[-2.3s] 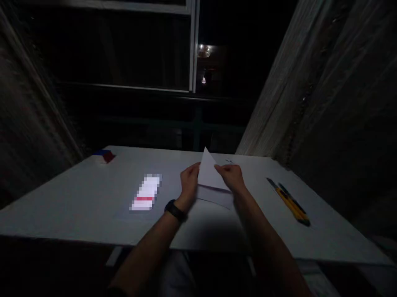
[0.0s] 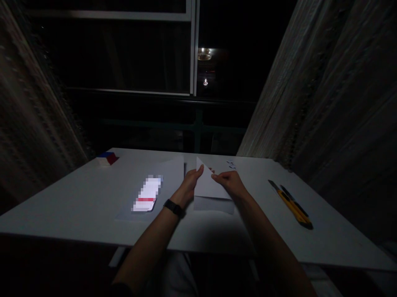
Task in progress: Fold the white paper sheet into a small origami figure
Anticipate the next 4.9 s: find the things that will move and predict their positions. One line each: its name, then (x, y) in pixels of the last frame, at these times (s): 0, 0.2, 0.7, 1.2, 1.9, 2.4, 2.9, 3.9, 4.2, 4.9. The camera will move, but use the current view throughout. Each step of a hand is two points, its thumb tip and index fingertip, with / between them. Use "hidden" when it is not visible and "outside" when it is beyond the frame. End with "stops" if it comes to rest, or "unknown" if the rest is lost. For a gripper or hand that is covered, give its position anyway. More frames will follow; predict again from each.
folded white paper sheet: (211, 187) (210, 189) (213, 179) (211, 178) (208, 188) (206, 195) (205, 197) (211, 197) (209, 197) (212, 199)
left hand: (204, 165)/(210, 169) (202, 165)/(210, 170) (205, 171)/(205, 164) (202, 170)/(201, 162) (205, 168)/(208, 171) (204, 169)/(203, 171) (204, 169)/(204, 172) (209, 173)/(210, 177) stops
right hand: (212, 176)/(215, 184) (213, 176)/(216, 184) (218, 169)/(218, 176) (217, 170)/(216, 177) (213, 175)/(215, 183) (210, 182)/(215, 191) (216, 193)/(223, 204) (213, 183)/(213, 186) (217, 191)/(216, 191) (217, 191)/(218, 192)

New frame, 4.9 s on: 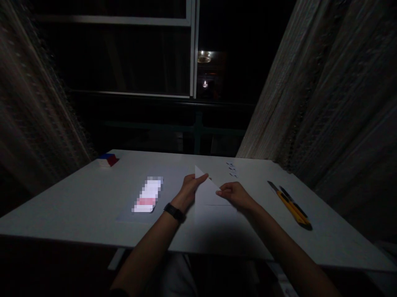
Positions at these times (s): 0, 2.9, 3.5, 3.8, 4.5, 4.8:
folded white paper sheet: (212, 200) (219, 195) (210, 178) (209, 187) (212, 195) (210, 193)
right hand: (217, 192)/(218, 193) (222, 182)/(223, 184) (220, 174)/(221, 177) (216, 176)/(217, 179) (215, 183)/(215, 184) (228, 188)/(226, 190)

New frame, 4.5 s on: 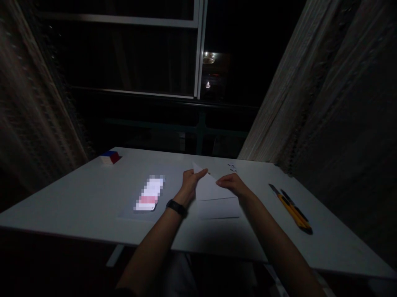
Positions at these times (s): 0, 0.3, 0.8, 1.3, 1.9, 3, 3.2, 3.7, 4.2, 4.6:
folded white paper sheet: (214, 196) (211, 194) (234, 202) (228, 206) (230, 211) (230, 213) (235, 212) (242, 209) (260, 213) (236, 213)
left hand: (208, 171)/(206, 174) (203, 170)/(200, 172) (211, 179)/(209, 179) (223, 197)/(210, 201) (225, 201)/(209, 200) (225, 199)/(212, 203) (224, 200)/(218, 204) (221, 203)/(216, 208) (219, 185)/(218, 191) (225, 205)/(218, 207)
right hand: (217, 184)/(217, 185) (230, 190)/(228, 191) (246, 187)/(248, 190) (245, 189)/(244, 189) (232, 190)/(234, 191) (229, 194)/(232, 195) (237, 192)/(241, 195) (254, 192)/(258, 194) (261, 190)/(266, 194) (238, 198)/(237, 199)

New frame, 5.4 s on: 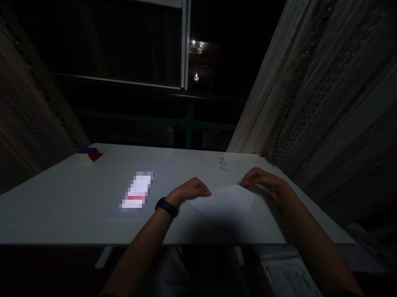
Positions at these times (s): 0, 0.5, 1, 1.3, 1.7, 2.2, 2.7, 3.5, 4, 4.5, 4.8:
folded white paper sheet: (226, 202) (207, 160) (203, 179) (208, 180) (208, 176) (203, 170) (201, 168) (194, 166) (197, 169) (199, 169) (199, 175)
left hand: (212, 196)/(209, 198) (198, 167)/(198, 168) (194, 166)/(194, 172) (202, 174)/(199, 175) (202, 172)/(200, 172) (198, 169)/(197, 173) (186, 162)/(184, 168) (197, 168)/(198, 171) (186, 166)/(193, 173) (176, 166)/(184, 172) (181, 167)/(190, 177)
right hand: (244, 184)/(242, 186) (216, 170)/(214, 169) (210, 184)/(208, 179) (215, 179)/(213, 172) (213, 179)/(211, 175) (209, 185)/(206, 181) (210, 184)/(208, 180) (208, 187)/(207, 180) (210, 184)/(211, 167) (217, 179)/(215, 166) (205, 184)/(211, 165)

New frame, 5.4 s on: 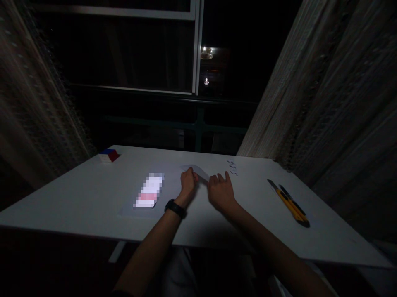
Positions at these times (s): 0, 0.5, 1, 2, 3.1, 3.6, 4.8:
folded white paper sheet: (205, 173) (207, 172) (224, 179) (225, 181) (219, 185) (221, 192) (223, 197)
left hand: (191, 168)/(198, 180) (181, 165)/(189, 175) (229, 179)/(230, 169) (204, 171)/(206, 172) (216, 172)/(216, 175) (217, 176)/(216, 181) (216, 170)/(224, 178)
right hand: (208, 183)/(210, 179) (222, 180)/(222, 179) (228, 177)/(230, 177) (243, 171)/(243, 173) (259, 170)/(251, 155) (240, 161)/(240, 166) (230, 164)/(232, 173)

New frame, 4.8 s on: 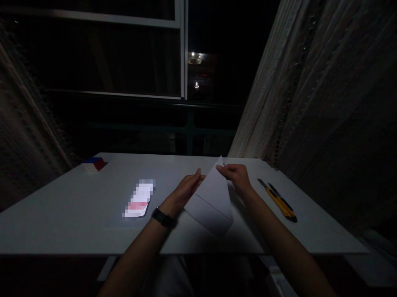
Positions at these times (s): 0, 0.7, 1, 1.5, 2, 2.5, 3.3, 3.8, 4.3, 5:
folded white paper sheet: (212, 200) (205, 186) (211, 201) (212, 177) (210, 187) (212, 190) (211, 193) (211, 193) (201, 181) (194, 170)
left hand: (205, 174)/(214, 181) (194, 172)/(193, 167) (203, 175)/(200, 165) (202, 174)/(200, 175) (201, 178)/(201, 177) (203, 187)/(200, 188) (201, 187)/(200, 185) (198, 179)/(200, 177) (198, 175)/(195, 172) (194, 173)/(192, 174)
right hand: (218, 167)/(221, 176) (212, 181)/(213, 185) (214, 191)/(220, 192) (235, 166)/(226, 167) (215, 186)/(213, 177) (217, 191)/(213, 182) (218, 193)/(213, 183) (219, 190)/(213, 180) (214, 191)/(206, 177) (202, 188)/(209, 165)

